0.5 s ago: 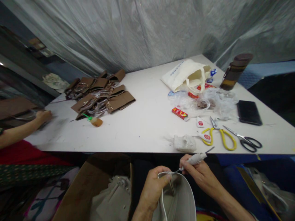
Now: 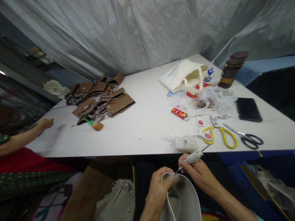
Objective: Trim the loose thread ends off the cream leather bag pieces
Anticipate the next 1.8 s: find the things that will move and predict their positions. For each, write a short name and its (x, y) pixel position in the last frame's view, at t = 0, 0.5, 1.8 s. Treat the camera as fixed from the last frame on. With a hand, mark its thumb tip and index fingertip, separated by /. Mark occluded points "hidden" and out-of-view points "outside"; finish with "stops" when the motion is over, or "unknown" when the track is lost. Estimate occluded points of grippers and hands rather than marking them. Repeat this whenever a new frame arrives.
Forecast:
cream leather bag piece: (182, 201) (184, 207) outside
white-wrapped thread trimming tool: (194, 158) (207, 189) (184, 192)
left hand: (176, 176)/(173, 176) (174, 177)/(171, 177) (180, 193)/(175, 185)
right hand: (179, 159)/(180, 168) (186, 187)/(188, 190) (178, 192)/(175, 189)

